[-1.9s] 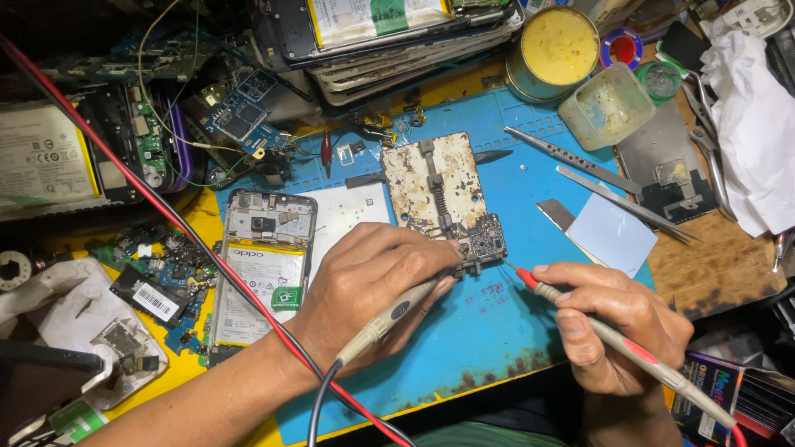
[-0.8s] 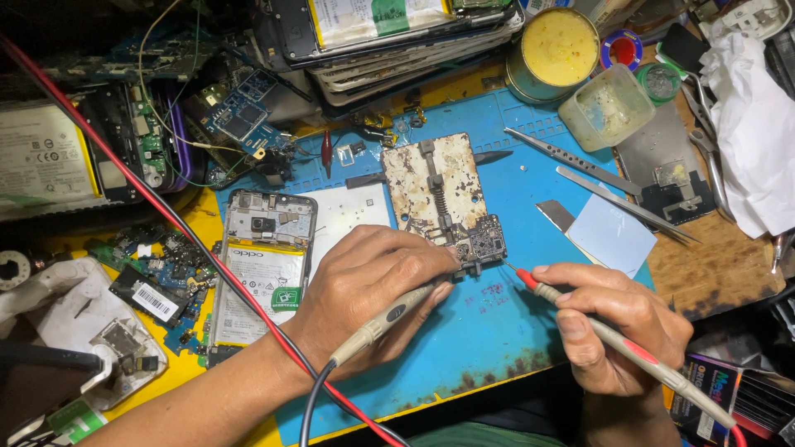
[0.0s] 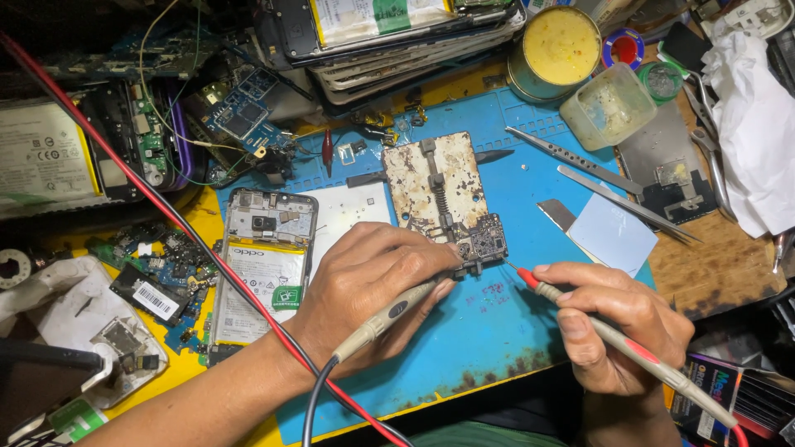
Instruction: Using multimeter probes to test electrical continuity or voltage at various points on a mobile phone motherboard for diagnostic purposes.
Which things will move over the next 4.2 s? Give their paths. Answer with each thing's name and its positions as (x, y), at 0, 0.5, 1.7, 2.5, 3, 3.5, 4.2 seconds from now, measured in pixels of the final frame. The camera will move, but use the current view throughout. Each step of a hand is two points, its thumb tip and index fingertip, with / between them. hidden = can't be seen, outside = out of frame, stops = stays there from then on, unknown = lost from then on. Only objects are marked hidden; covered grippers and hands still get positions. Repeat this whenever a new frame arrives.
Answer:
red multimeter probe: (621, 344) (622, 342) (619, 336) (619, 331) (627, 341) (651, 335) (657, 348)
black multimeter probe: (388, 318) (388, 318) (384, 309) (403, 307) (403, 306) (397, 302) (408, 353)
left hand: (447, 277)/(456, 262) (447, 275)/(456, 264) (447, 289)/(452, 274) (444, 300)/(450, 282) (444, 293)/(449, 276) (449, 286)/(454, 270) (464, 305)/(460, 279)
right hand: (573, 313)/(570, 303) (574, 313)/(569, 303) (571, 311)/(563, 297) (568, 306)/(562, 294) (585, 318)/(581, 299) (608, 311)/(604, 285) (614, 326)/(600, 301)

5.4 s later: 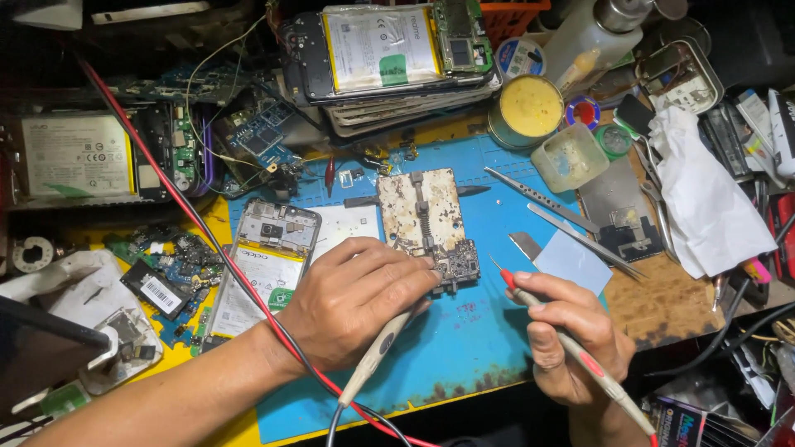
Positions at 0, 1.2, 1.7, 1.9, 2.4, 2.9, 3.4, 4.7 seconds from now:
red multimeter probe: (578, 351) (552, 258) (538, 251) (540, 268) (559, 293) (557, 280) (564, 291) (562, 300)
black multimeter probe: (379, 349) (341, 359) (355, 349) (355, 352) (347, 351) (345, 350) (350, 333) (353, 322)
left hand: (426, 301)/(435, 277) (410, 303)/(418, 282) (409, 305)/(419, 281) (412, 305)/(419, 281) (413, 302)/(419, 281) (414, 305)/(421, 283) (413, 295)/(426, 277) (413, 292)/(424, 277)
right hand: (541, 328)/(540, 311) (509, 244)/(498, 216) (488, 236)/(486, 215) (492, 249)/(481, 230) (502, 273)/(503, 262) (501, 264)/(493, 250) (506, 275)/(491, 251) (494, 278)/(485, 265)

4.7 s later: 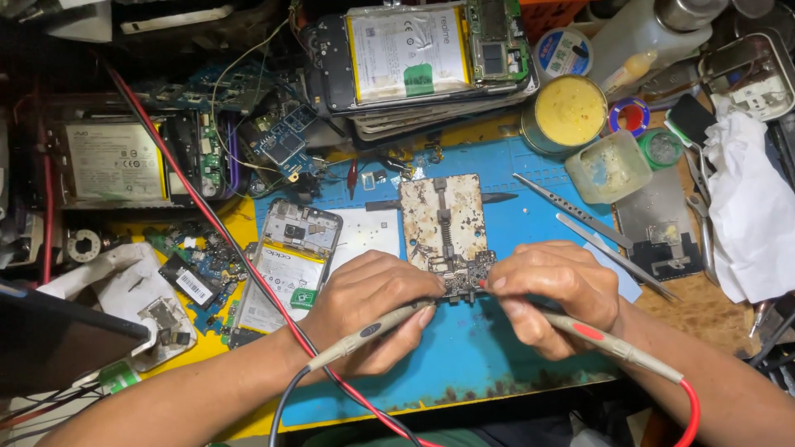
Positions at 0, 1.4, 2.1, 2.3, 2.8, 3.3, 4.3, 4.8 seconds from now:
red multimeter probe: (578, 328) (573, 309) (568, 313) (567, 312) (569, 314) (574, 317) (585, 312) (576, 313)
right hand: (510, 298)/(502, 283) (510, 279)/(504, 268) (505, 284)/(494, 269) (506, 284)/(494, 269) (507, 284)/(496, 269) (506, 277)/(495, 272) (518, 270)/(508, 260) (515, 276)/(509, 259)

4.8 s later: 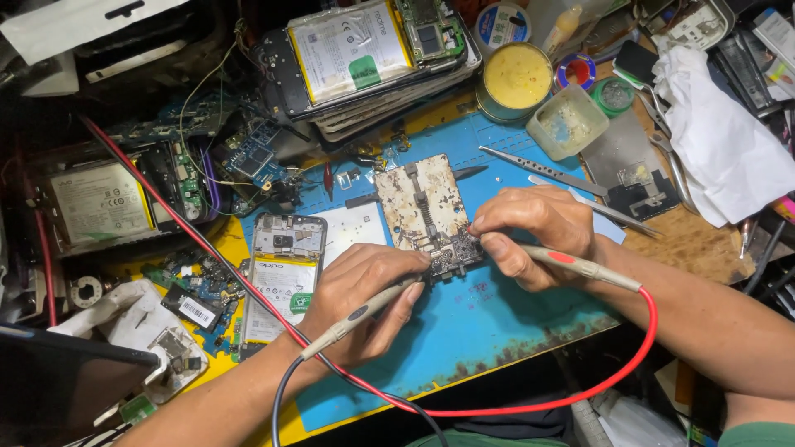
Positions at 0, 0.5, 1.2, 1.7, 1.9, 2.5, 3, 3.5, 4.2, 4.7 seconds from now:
red multimeter probe: (555, 257) (561, 250) (558, 241) (577, 178) (593, 259) (563, 261) (554, 262) (548, 258) stops
black multimeter probe: (355, 317) (349, 321) (347, 309) (350, 303) (360, 307) (358, 310) (360, 305) (367, 306) stops
left hand: (417, 285)/(422, 267) (412, 290)/(419, 271) (410, 282)/(421, 262) (412, 280)/(421, 262) (421, 275)/(433, 257) (424, 280)/(428, 259) (420, 274)/(427, 257) (425, 271)/(429, 254) stops
right hand: (492, 235)/(484, 221) (497, 227)/(491, 213) (488, 220)/(484, 209) (507, 204)/(506, 188) (527, 270)/(520, 248) (490, 257)/(498, 246) (485, 261)/(490, 251) stops

